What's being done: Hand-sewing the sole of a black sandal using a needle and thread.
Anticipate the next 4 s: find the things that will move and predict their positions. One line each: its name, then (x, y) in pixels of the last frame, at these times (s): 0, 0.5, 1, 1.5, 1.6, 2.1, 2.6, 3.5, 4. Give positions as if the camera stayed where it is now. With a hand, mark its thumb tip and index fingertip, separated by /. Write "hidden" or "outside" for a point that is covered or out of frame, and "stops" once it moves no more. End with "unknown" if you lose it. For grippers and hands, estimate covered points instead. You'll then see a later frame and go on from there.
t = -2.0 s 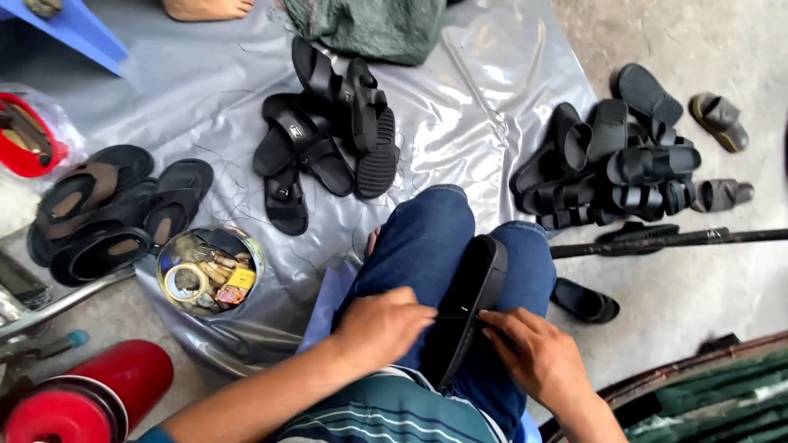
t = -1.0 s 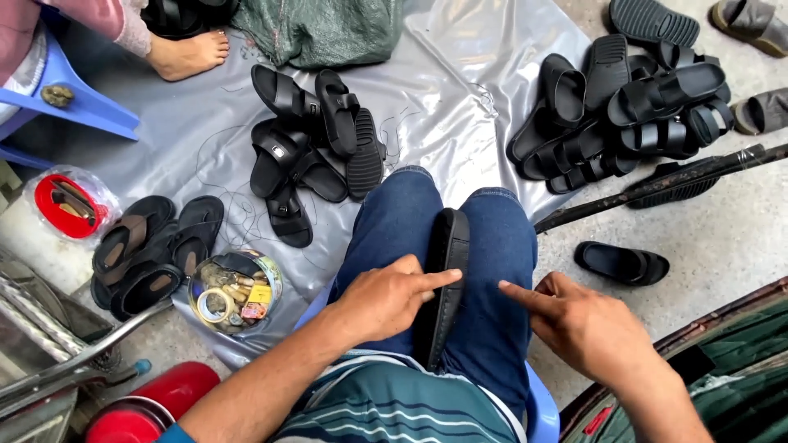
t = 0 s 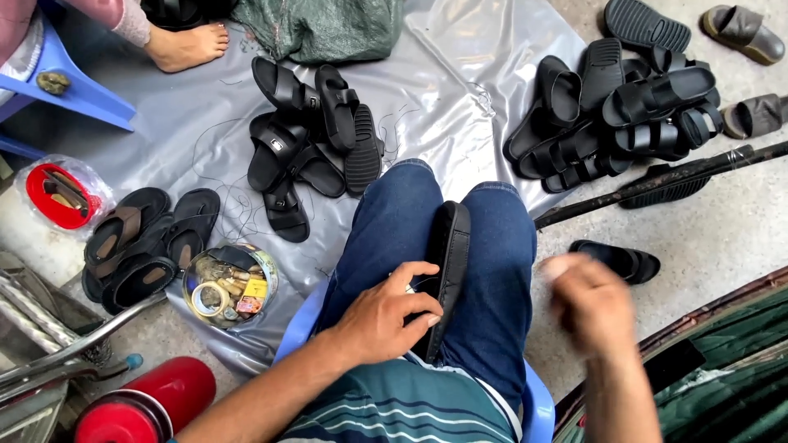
sewing awl needle: (495, 281) (486, 276) (483, 281) (457, 275) (457, 276) (456, 271) (455, 272) (457, 280) (458, 285)
black sewing thread: (499, 266) (464, 273) (451, 270) hidden hidden hidden hidden hidden hidden
left hand: (426, 321)/(433, 315) (421, 308)/(439, 315) (411, 291)/(431, 277) (426, 285)/(428, 262) (438, 302)/(439, 274) (440, 293)/(438, 275) (439, 293)/(437, 274) (443, 303)/(444, 285) (412, 308)/(421, 309)
right hand: (542, 274)/(541, 274) (473, 283)/(472, 277) (467, 284)/(464, 278) (484, 297)/(460, 280) (486, 298)/(460, 281) (487, 295)/(458, 275) (489, 295)/(458, 274) (476, 298)/(460, 277) (482, 305)/(466, 283)

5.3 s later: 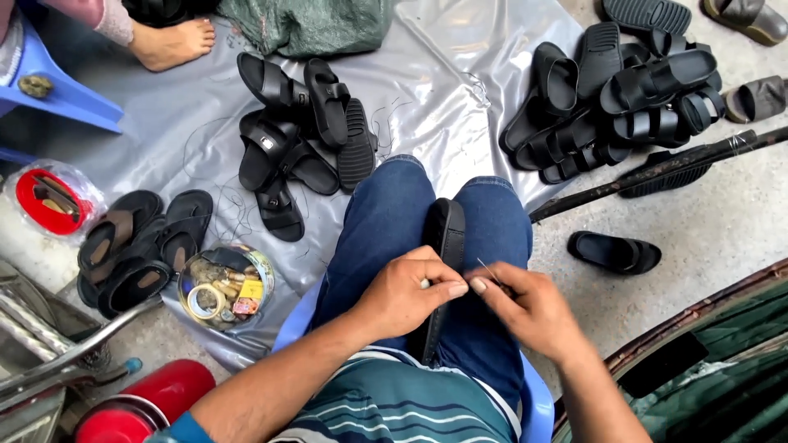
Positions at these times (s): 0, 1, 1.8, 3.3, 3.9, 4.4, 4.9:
sewing awl needle: (488, 269) (474, 275) (487, 279) (460, 272) (457, 274) (452, 269) (507, 272)
black sewing thread: (470, 278) (443, 281) hidden hidden (449, 277) (429, 260) (477, 271)
left hand: (456, 289)/(458, 289) (419, 297)/(426, 296) (369, 258)/(387, 243) (443, 292)/(449, 276) (433, 297)/(438, 285) (418, 275)/(426, 262) (427, 288)/(449, 267)
right hand: (480, 294)/(477, 280) (473, 282)/(469, 275) (484, 297)/(475, 267) (482, 292)/(461, 273) (478, 290)/(467, 275) (473, 291)/(461, 274) (538, 299)/(504, 271)

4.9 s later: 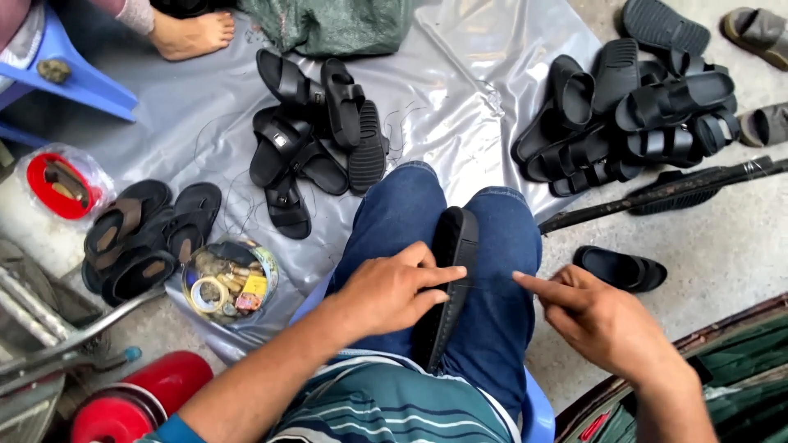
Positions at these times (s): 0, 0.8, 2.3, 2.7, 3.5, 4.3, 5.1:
sewing awl needle: (520, 281) (477, 287) (490, 271) (464, 268) (466, 272) (471, 268) (496, 275)
black sewing thread: (489, 278) hidden hidden hidden hidden (436, 272) (479, 274)
left hand: (438, 293)/(460, 274) (445, 313)/(449, 309) (341, 221)/(344, 229) (451, 293)/(450, 268) (450, 297)/(453, 279) (412, 286)/(414, 282) (433, 278)/(466, 261)
right hand: (550, 310)/(517, 280) (490, 304)/(488, 302) (509, 296)/(492, 269) (496, 289)/(470, 272) (490, 298)/(473, 268) (489, 286)/(477, 270) (530, 313)/(496, 273)

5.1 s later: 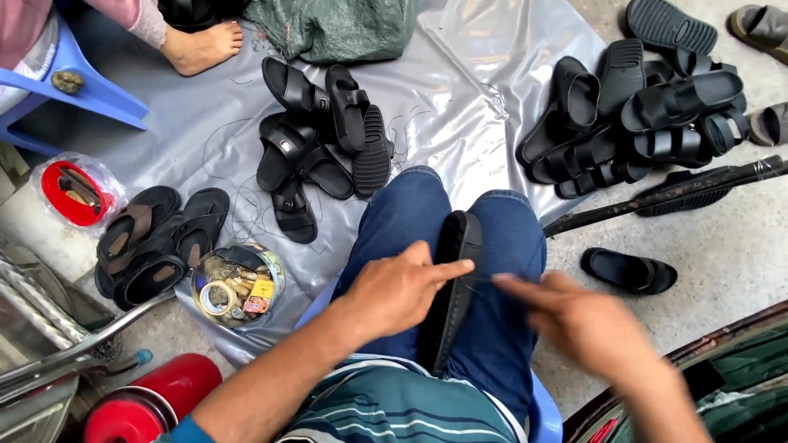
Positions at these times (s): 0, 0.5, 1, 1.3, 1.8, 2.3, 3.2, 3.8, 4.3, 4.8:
sewing awl needle: (499, 282) (517, 288) (483, 287) (493, 281) (510, 269) (509, 284) (466, 265) (471, 270) (473, 273) (466, 269)
black sewing thread: (481, 281) (482, 284) (482, 279) (482, 276) (483, 271) hidden hidden hidden (456, 274) (443, 261)
left hand: (435, 285)/(469, 268) (466, 287)/(470, 282) (449, 310)/(454, 303) (429, 306)/(450, 289) (439, 307)/(454, 305) (402, 273)/(420, 256) (450, 290)/(449, 270) (455, 293)/(463, 275) (434, 292)/(446, 283) (434, 272)/(436, 255)
right hand: (534, 320)/(499, 280) (496, 300)/(494, 273) (492, 306)/(495, 306) (614, 260)/(633, 249) (484, 275)/(479, 266) (499, 303)/(490, 276) (499, 288)/(469, 269) (493, 287)/(476, 274) (487, 284)/(480, 271) (486, 289)/(470, 268)

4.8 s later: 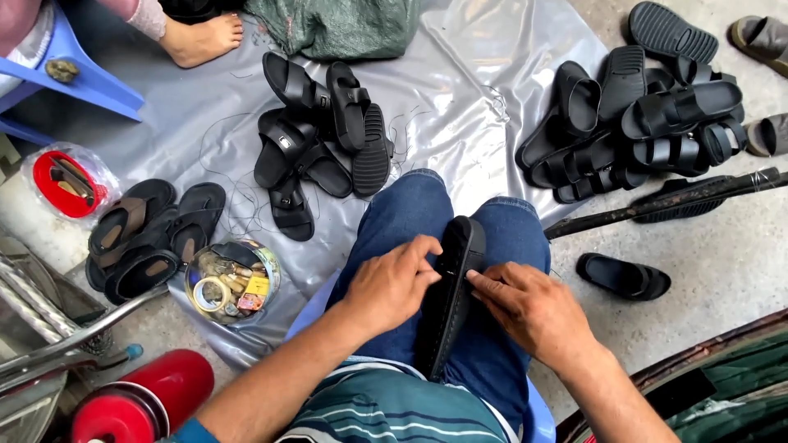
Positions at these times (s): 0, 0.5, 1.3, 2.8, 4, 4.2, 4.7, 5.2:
sewing awl needle: (465, 276) (510, 273) (478, 284) (490, 285) (461, 266) (464, 266) (472, 275) (472, 273)
black sewing thread: (443, 267) (491, 275) hidden hidden hidden hidden hidden hidden
left hand: (433, 278)/(436, 260) (450, 293)/(468, 267) (452, 305)/(454, 303) (392, 274)/(423, 252) (448, 288)/(446, 268) (449, 288)/(454, 270) (459, 294)/(466, 279) (439, 300)/(448, 299)
right hand: (485, 296)/(470, 275) (546, 310)/(513, 271) (485, 299)/(488, 290) (495, 300)/(482, 275) (496, 292)/(464, 270) (499, 291)/(467, 270) (484, 283)/(478, 277) (492, 296)/(479, 275)

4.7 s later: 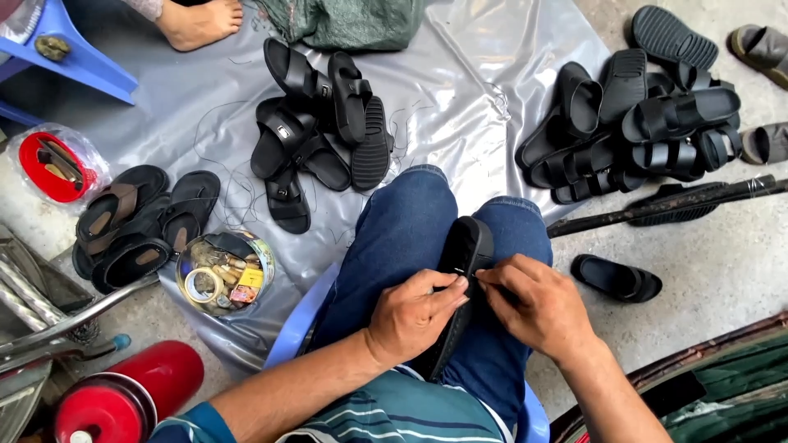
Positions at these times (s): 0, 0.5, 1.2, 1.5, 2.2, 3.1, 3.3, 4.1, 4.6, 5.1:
sewing awl needle: (474, 276) (475, 273) (523, 274) (524, 287) (617, 248) (513, 269) (513, 268) (470, 260) (474, 258) (478, 270)
black sewing thread: hidden hidden (500, 272) (494, 276) (524, 259) (475, 256) (475, 256) hidden hidden hidden
left hand: (461, 294)/(469, 280) (442, 300)/(451, 300) (461, 289)/(475, 261) (473, 282)/(477, 279) (446, 307)/(452, 300) (452, 303)/(457, 259) (431, 282)/(454, 260) (452, 284)/(451, 261) (453, 285)/(458, 267) (457, 295)/(462, 277)
right hand: (486, 283)/(481, 277) (495, 297)/(481, 275) (559, 312)/(523, 274) (514, 306)/(513, 253) (577, 264)/(575, 251) (494, 262)/(489, 258) (492, 266)/(489, 262) (500, 283)/(475, 264) (506, 290)/(479, 261) (505, 292)/(481, 270)

